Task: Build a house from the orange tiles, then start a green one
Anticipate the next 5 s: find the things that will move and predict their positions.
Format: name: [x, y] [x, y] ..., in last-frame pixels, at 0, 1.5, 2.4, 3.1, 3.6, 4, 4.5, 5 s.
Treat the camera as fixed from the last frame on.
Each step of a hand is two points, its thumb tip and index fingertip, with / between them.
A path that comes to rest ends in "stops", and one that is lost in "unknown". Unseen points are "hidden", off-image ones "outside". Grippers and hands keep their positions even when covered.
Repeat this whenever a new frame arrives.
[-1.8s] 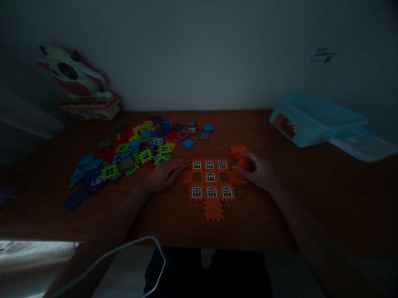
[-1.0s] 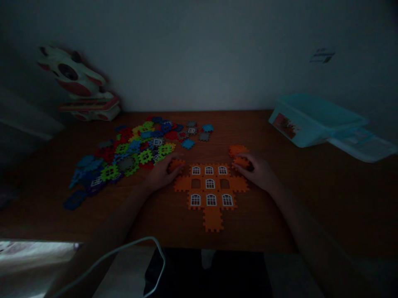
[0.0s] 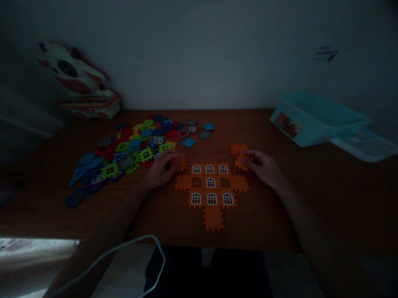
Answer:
orange tile panel with windows: [211, 182] [211, 182] [211, 182] [211, 182] [211, 182] [211, 184] [210, 192] [210, 191]
orange square tile: [180, 164] [184, 169] [184, 171] [183, 171] [182, 171] [182, 174] [183, 177] [183, 178]
orange square tile: [241, 163] [238, 168] [237, 170] [236, 170] [236, 170] [238, 171] [239, 178] [238, 177]
left hand: [180, 162]/[184, 157] [185, 164]/[188, 163] [187, 169]/[191, 167] [189, 171]/[191, 167] [186, 168]/[192, 164] [188, 177]/[196, 173] stops
right hand: [241, 159]/[239, 154] [238, 162]/[233, 160] [232, 167]/[228, 163] [233, 167]/[228, 166] [237, 163]/[233, 163] [234, 170]/[231, 172] [238, 158]/[241, 144] [238, 157]/[237, 154]

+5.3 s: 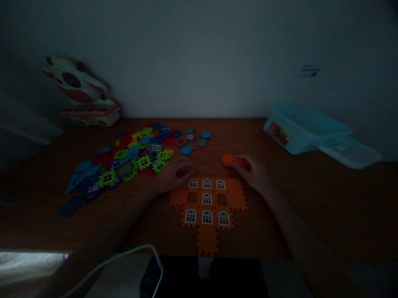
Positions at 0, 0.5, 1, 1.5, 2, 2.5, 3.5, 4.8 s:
orange square tile: [228, 160] [219, 159] [212, 162] [205, 165] [198, 167] [191, 169] [191, 171] [195, 171]
orange square tile: [238, 164] [229, 168] [220, 172] stops
left hand: [193, 173]/[196, 166] [214, 166]/[218, 154] [218, 161]/[218, 154] [223, 159]/[224, 158] [198, 173]/[202, 163] [192, 171]/[195, 164] [193, 177]/[195, 164] [191, 165]/[196, 162]
right hand: [233, 163]/[233, 158] [221, 158]/[220, 153] [215, 181]/[217, 173] [217, 176]/[215, 174] [221, 170]/[216, 169] [222, 167]/[218, 168] [227, 162]/[224, 162] [228, 162]/[225, 161]

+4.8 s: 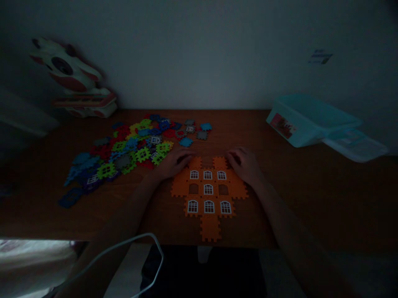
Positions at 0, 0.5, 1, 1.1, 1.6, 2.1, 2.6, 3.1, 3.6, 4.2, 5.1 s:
left hand: [191, 157]/[196, 155] [197, 168]/[198, 157] [199, 166]/[199, 158] [199, 167]/[199, 159] [197, 163]/[198, 160] [199, 166]/[199, 159] [195, 173]/[200, 161] [191, 190]/[201, 168] [194, 187]/[201, 169] [195, 183]/[199, 154] [196, 167]/[199, 160]
right hand: [229, 155]/[226, 154] [218, 167]/[221, 157] [232, 156]/[229, 155] [238, 153]/[235, 153] [230, 160]/[231, 159] [221, 163]/[225, 156] [221, 173]/[217, 165] [221, 186]/[217, 166] [222, 186]/[217, 167] [221, 184]/[218, 168] [237, 154]/[239, 148]

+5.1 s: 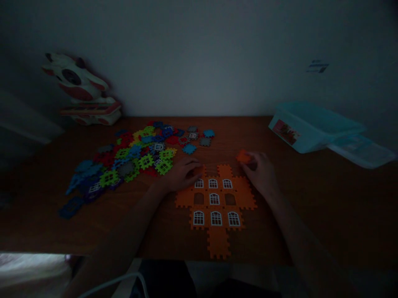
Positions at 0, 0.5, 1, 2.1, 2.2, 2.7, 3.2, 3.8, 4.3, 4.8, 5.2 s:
orange square tile: [244, 157] [226, 164] [214, 175] [213, 175] [213, 173] [212, 170] stops
left hand: [200, 175]/[203, 167] [206, 174]/[207, 163] [206, 174]/[214, 170] [201, 168]/[208, 164] [200, 167]/[207, 162] [204, 170]/[207, 167] [204, 171]/[208, 166] [210, 177]/[213, 175] [202, 166]/[203, 174] [210, 180]/[213, 182] [204, 176]/[208, 171]
right hand: [242, 161]/[244, 155] [229, 168]/[233, 168] [216, 183]/[225, 182] [215, 183]/[210, 169] [216, 180]/[212, 168] [216, 176]/[210, 173] [215, 176]/[210, 174] [219, 178]/[214, 177] [227, 169]/[221, 171] [220, 177]/[215, 180] [225, 172]/[222, 168]

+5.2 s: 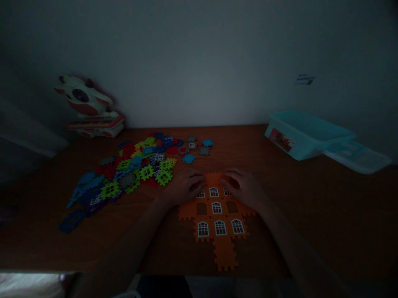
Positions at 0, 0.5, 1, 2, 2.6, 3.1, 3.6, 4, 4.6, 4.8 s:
orange tile panel with windows: [217, 208] [219, 201] [223, 194] [224, 193] [221, 206] [220, 206] [219, 201] [218, 203] [218, 198] [217, 195]
orange square tile: [203, 177] [204, 175] [211, 168] [211, 168] [209, 176] [207, 177] [204, 175] [203, 176] [204, 172] [204, 170]
orange square tile: [229, 178] [230, 176] [234, 170] [235, 170] [234, 179] [232, 179] [229, 175] [228, 175] [229, 171] [228, 169]
orange square tile: [213, 179] [218, 175] [222, 169] [223, 169] [221, 177] [220, 178] [217, 175] [216, 176] [216, 172] [216, 170]
left hand: [203, 185]/[207, 180] [201, 197]/[202, 170] [205, 182]/[205, 172] [200, 213]/[206, 176] [203, 204]/[204, 174] [206, 198]/[205, 178] [205, 195]/[198, 175] [205, 196]/[198, 178] [205, 192]/[200, 176] [203, 189]/[198, 173]
right hand: [224, 181]/[221, 176] [225, 189]/[226, 174] [219, 215]/[215, 184] [239, 170]/[241, 169] [231, 176]/[235, 172] [225, 192]/[228, 174] [232, 197]/[231, 173] [231, 195]/[231, 177] [241, 175]/[235, 176] [239, 180]/[232, 173]

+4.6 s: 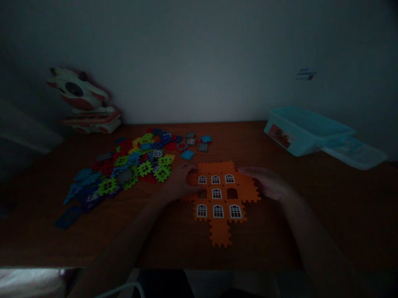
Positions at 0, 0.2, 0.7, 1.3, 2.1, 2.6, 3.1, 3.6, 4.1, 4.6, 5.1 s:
orange tile panel with windows: [216, 194] [215, 191] [214, 181] [219, 176] [220, 176] [217, 175] [216, 174] [215, 177] stops
orange square tile: [191, 180] [190, 177] [190, 168] [191, 163] [192, 161] [191, 157] [192, 154] hidden hidden hidden hidden
orange square tile: [244, 179] [243, 175] [243, 166] [248, 159] [249, 160] [247, 160] [246, 161] stops
orange square tile: [203, 168] [203, 166] [203, 156] [203, 149] [205, 147] [203, 145] [203, 143] [201, 143] [200, 144] stops
orange square tile: [228, 167] [227, 165] [228, 155] [231, 147] stops
orange square tile: [215, 168] [215, 166] [215, 155] [217, 148] [219, 147] [218, 146] [218, 145] [216, 145] stops
left hand: [203, 187]/[198, 172] [202, 185]/[196, 169] [198, 173]/[190, 161] [198, 169]/[199, 165] [196, 166]/[200, 164] [196, 163]/[200, 161] [193, 159]/[192, 151] [192, 160]/[195, 150] unknown
right hand: [240, 170]/[233, 172] [238, 176]/[230, 169] [237, 170]/[232, 160] [241, 163]/[239, 157] [239, 162]/[236, 160] [238, 162]/[232, 162] [236, 162]/[231, 162] [235, 163]/[230, 162] [235, 163]/[231, 161] [239, 158]/[230, 159] [241, 158]/[225, 161]

